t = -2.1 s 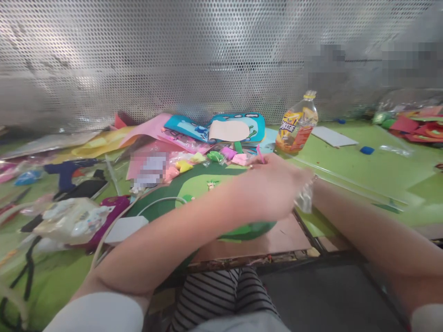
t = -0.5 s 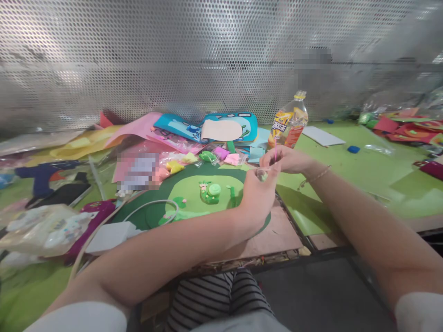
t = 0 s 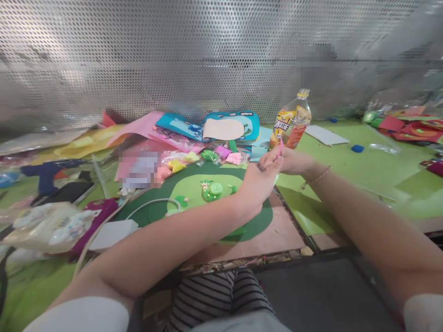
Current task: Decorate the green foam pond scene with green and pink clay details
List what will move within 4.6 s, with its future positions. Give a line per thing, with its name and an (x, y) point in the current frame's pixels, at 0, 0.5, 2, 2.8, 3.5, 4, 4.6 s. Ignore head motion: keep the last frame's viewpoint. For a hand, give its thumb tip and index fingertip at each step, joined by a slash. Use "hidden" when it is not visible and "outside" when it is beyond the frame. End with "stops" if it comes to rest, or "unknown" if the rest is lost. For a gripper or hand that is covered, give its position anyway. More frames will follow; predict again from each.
pink plastic sculpting tool: (280, 149) (270, 151) (242, 174) (243, 173) (244, 172) (244, 175) hidden
right hand: (269, 173)/(271, 177) (264, 174)/(261, 171) (235, 180)/(233, 182) (236, 180)/(235, 182) (236, 176)/(242, 183) (236, 182)/(237, 184) (234, 181)/(245, 187)

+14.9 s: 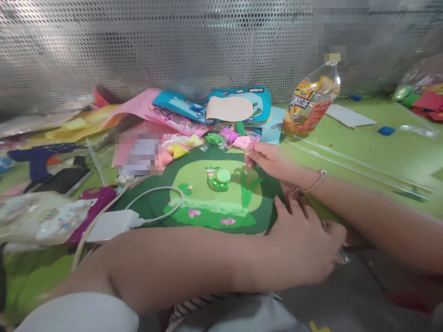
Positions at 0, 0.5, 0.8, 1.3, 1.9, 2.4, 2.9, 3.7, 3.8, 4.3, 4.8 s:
pink plastic sculpting tool: (251, 153) (250, 154) (250, 154) (250, 154) (252, 153) (252, 152) (252, 152) (252, 152) (252, 153) (251, 153) (264, 166)
right hand: (246, 153)/(250, 163) (246, 154)/(250, 164) (245, 154)/(250, 164) (244, 154)/(250, 164) (247, 153)/(251, 164) (248, 153)/(251, 164) (247, 153)/(250, 164) (247, 153)/(249, 164) (247, 154)/(249, 165) (248, 153)/(251, 164) (258, 164)/(246, 168)

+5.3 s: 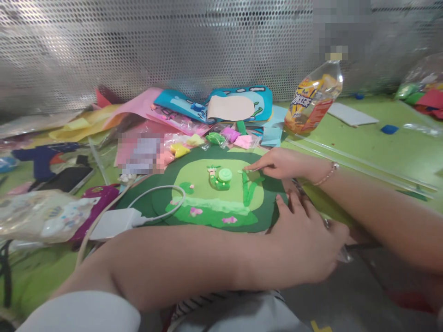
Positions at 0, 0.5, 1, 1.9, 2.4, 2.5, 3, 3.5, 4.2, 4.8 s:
pink plastic sculpting tool: (260, 169) (260, 170) (251, 172) (251, 172) (259, 150) (258, 152) (257, 153) (258, 142) (256, 148) (253, 149)
right hand: (267, 169)/(245, 173) (266, 169)/(245, 172) (258, 171)/(237, 170) (255, 171)/(237, 171) (251, 146)/(250, 161) (248, 149)/(252, 163) (248, 150)/(253, 164) (253, 148)/(243, 144) (248, 157)/(252, 166) (245, 161)/(246, 164)

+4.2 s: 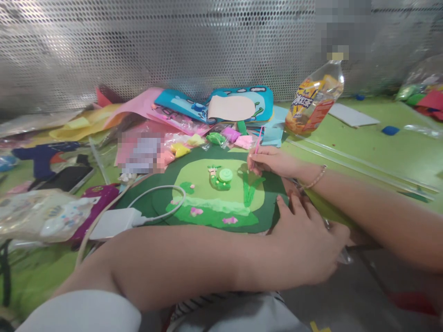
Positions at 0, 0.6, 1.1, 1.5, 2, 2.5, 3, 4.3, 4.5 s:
pink plastic sculpting tool: (257, 148) (254, 149) (253, 150) (254, 148) (253, 150) (257, 147) (249, 151) (245, 152) (244, 152)
right hand: (249, 158)/(253, 167) (246, 162)/(246, 164) (244, 163)/(246, 165) (246, 161)/(247, 164) (245, 162)/(247, 164) (247, 159)/(249, 162) (243, 161)/(240, 165) (242, 163)/(235, 167) (242, 163)/(235, 167)

